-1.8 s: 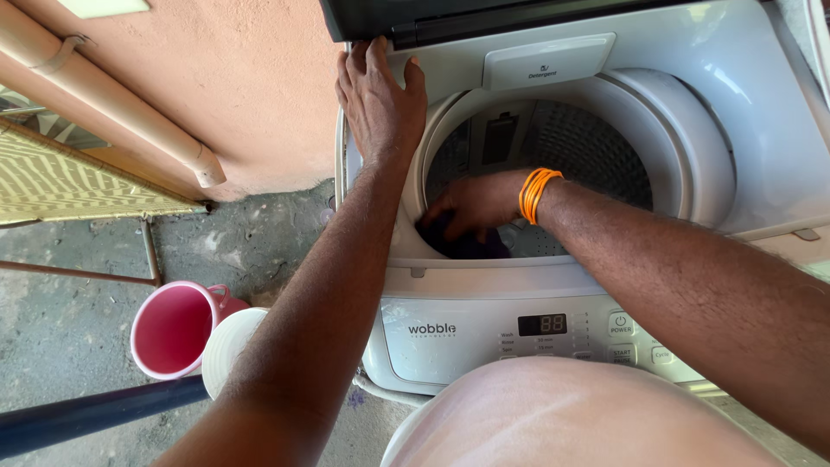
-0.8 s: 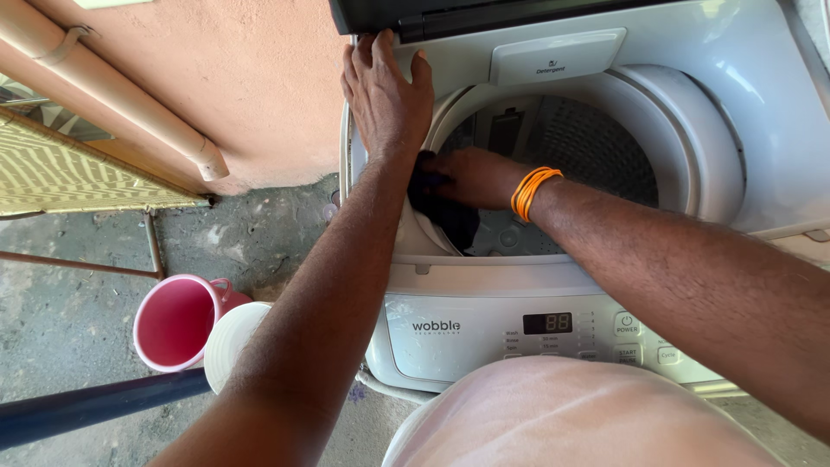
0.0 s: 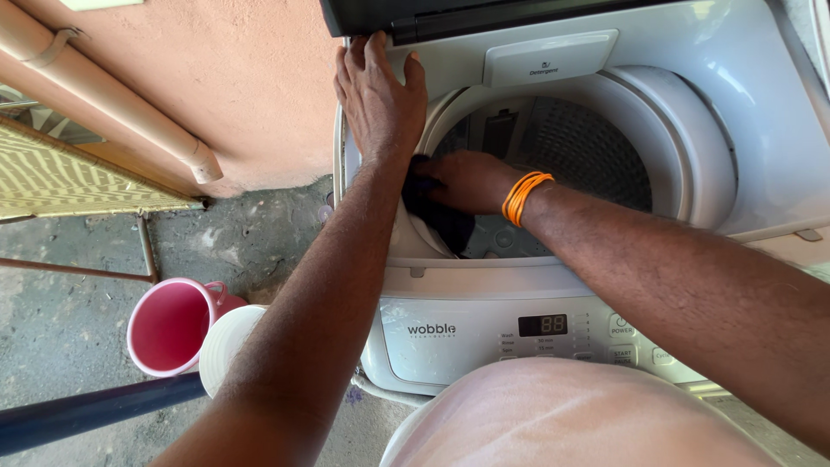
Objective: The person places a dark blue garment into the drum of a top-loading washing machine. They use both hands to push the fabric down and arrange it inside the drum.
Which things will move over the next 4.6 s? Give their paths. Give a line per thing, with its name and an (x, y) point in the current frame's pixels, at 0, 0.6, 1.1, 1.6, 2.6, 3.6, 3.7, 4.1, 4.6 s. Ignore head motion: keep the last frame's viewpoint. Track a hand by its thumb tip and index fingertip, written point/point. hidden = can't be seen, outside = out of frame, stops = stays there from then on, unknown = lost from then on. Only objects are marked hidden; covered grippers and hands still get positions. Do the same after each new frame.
dark blue cloth: (437, 210) (437, 201) (438, 192) (439, 177) (445, 163) (438, 186) (439, 188) (439, 200) (438, 206)
right hand: (430, 196)/(413, 174) (423, 171)/(416, 149) (426, 160)/(421, 137) (433, 141)/(431, 118) (445, 125)/(454, 114) (425, 152)/(429, 137) (420, 150)/(428, 139) (424, 176)/(419, 155) (421, 186)/(413, 168)

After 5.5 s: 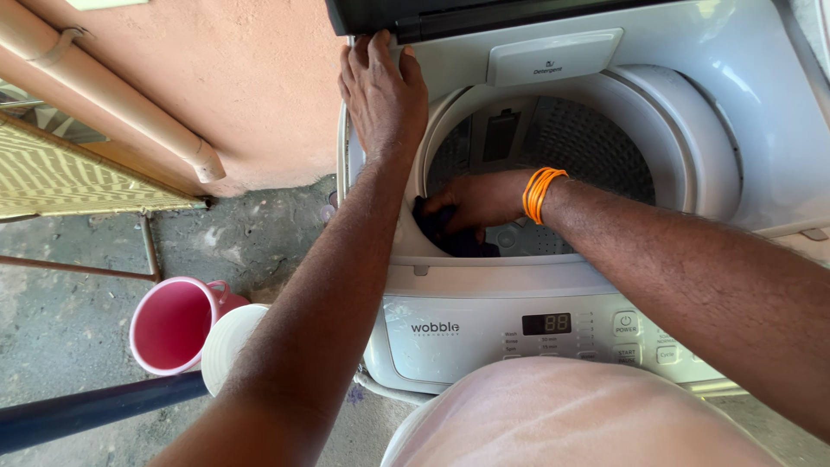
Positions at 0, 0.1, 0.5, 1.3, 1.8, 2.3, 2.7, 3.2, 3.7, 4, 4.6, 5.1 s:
dark blue cloth: (450, 233) (450, 233) (464, 245) (453, 239) (455, 241) (448, 229) (450, 228) (441, 202) (443, 215) (457, 238) (445, 232) (442, 224)
right hand: (445, 234)/(421, 211) (444, 233)/(421, 206) (464, 258)/(445, 236) (467, 253)/(441, 237) (467, 253)/(448, 241) (449, 221)/(431, 199) (459, 221)/(438, 203) (452, 189)/(429, 176) (449, 206)/(424, 195) (462, 241)/(435, 230) (442, 228)/(416, 215) (430, 208)/(412, 186)

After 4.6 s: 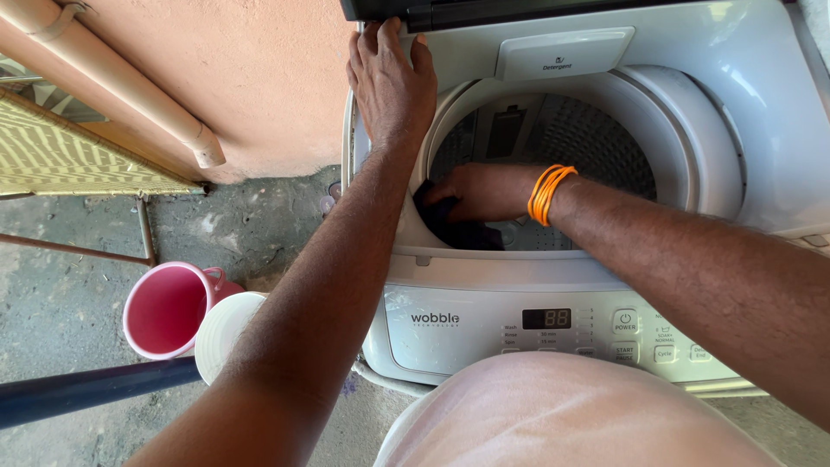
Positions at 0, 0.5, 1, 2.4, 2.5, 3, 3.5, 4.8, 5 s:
dark blue cloth: (450, 226) (447, 217) (446, 215) (454, 206) (460, 193) (451, 218) (444, 218) (451, 220) (470, 235)
right hand: (448, 221)/(421, 207) (435, 201)/(418, 178) (434, 202)/(413, 173) (450, 197)/(447, 167) (457, 169)/(449, 162) (426, 194)/(424, 156) (446, 243)/(425, 218) (445, 215)/(414, 193) (459, 233)/(425, 219)

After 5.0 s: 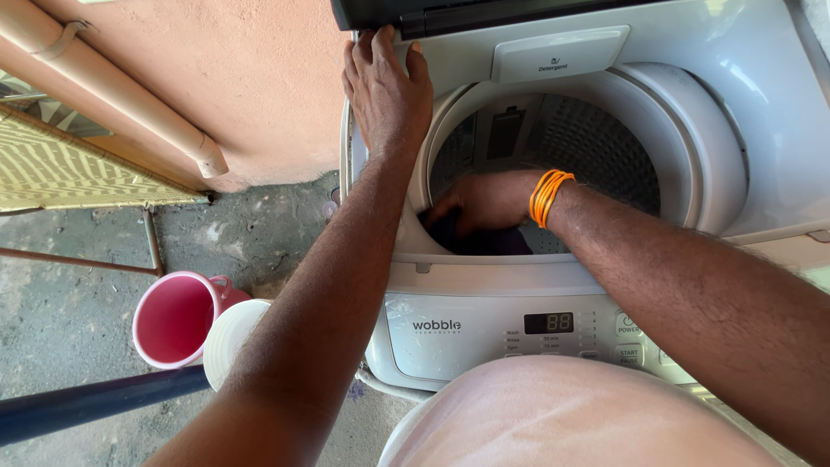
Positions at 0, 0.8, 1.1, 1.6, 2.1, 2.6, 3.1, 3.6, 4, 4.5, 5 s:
dark blue cloth: (469, 239) (447, 213) (448, 205) (447, 201) (445, 192) (446, 189) (456, 215) (449, 190) (446, 181) (451, 186) (459, 234)
right hand: (458, 237)/(424, 224) (434, 205)/(409, 180) (435, 186)/(415, 160) (435, 176)/(417, 145) (434, 166)/(418, 140) (436, 164)/(423, 138) (436, 199)/(415, 181) (440, 157)/(427, 132) (436, 148)/(424, 119) (438, 154)/(430, 135) (453, 234)/(424, 218)

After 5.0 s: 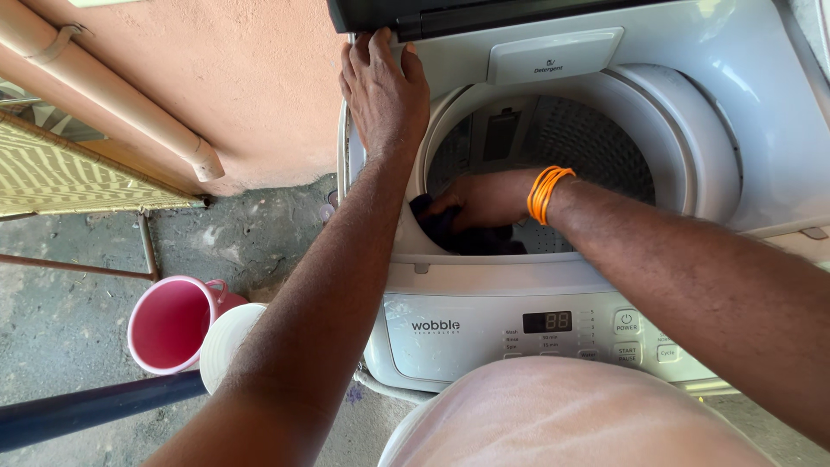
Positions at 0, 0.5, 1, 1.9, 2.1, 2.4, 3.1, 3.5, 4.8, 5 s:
dark blue cloth: (456, 233) (457, 240) (470, 242) (454, 234) (463, 240) (455, 236) (454, 222) (451, 218) (448, 214) (446, 206)
right hand: (451, 234)/(422, 218) (469, 251)/(444, 229) (476, 261)/(455, 241) (444, 234)/(419, 219) (451, 248)/(436, 235) (442, 235)/(412, 210) (432, 207)/(411, 176) (419, 206)/(404, 175) (411, 190)/(412, 155) (422, 178)/(414, 141)

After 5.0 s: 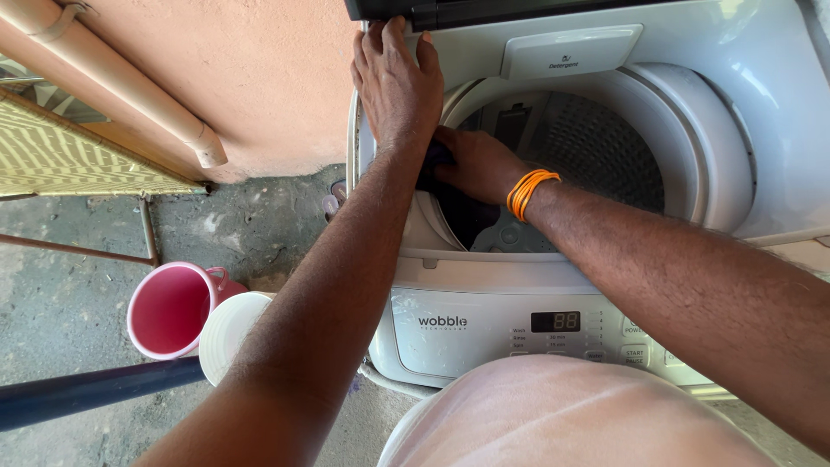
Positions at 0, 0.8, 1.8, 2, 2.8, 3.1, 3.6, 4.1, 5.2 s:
dark blue cloth: (456, 202) (455, 207) (456, 197) (459, 201) (455, 197) (453, 189) (453, 179) (453, 173) (458, 159)
right hand: (433, 173)/(425, 135) (435, 188)/(420, 150) (442, 166)/(437, 127) (440, 177)/(428, 140) (441, 178)/(420, 157) (447, 172)/(424, 150) (447, 151)/(430, 130) (449, 138)/(436, 123) (449, 139)/(437, 113)

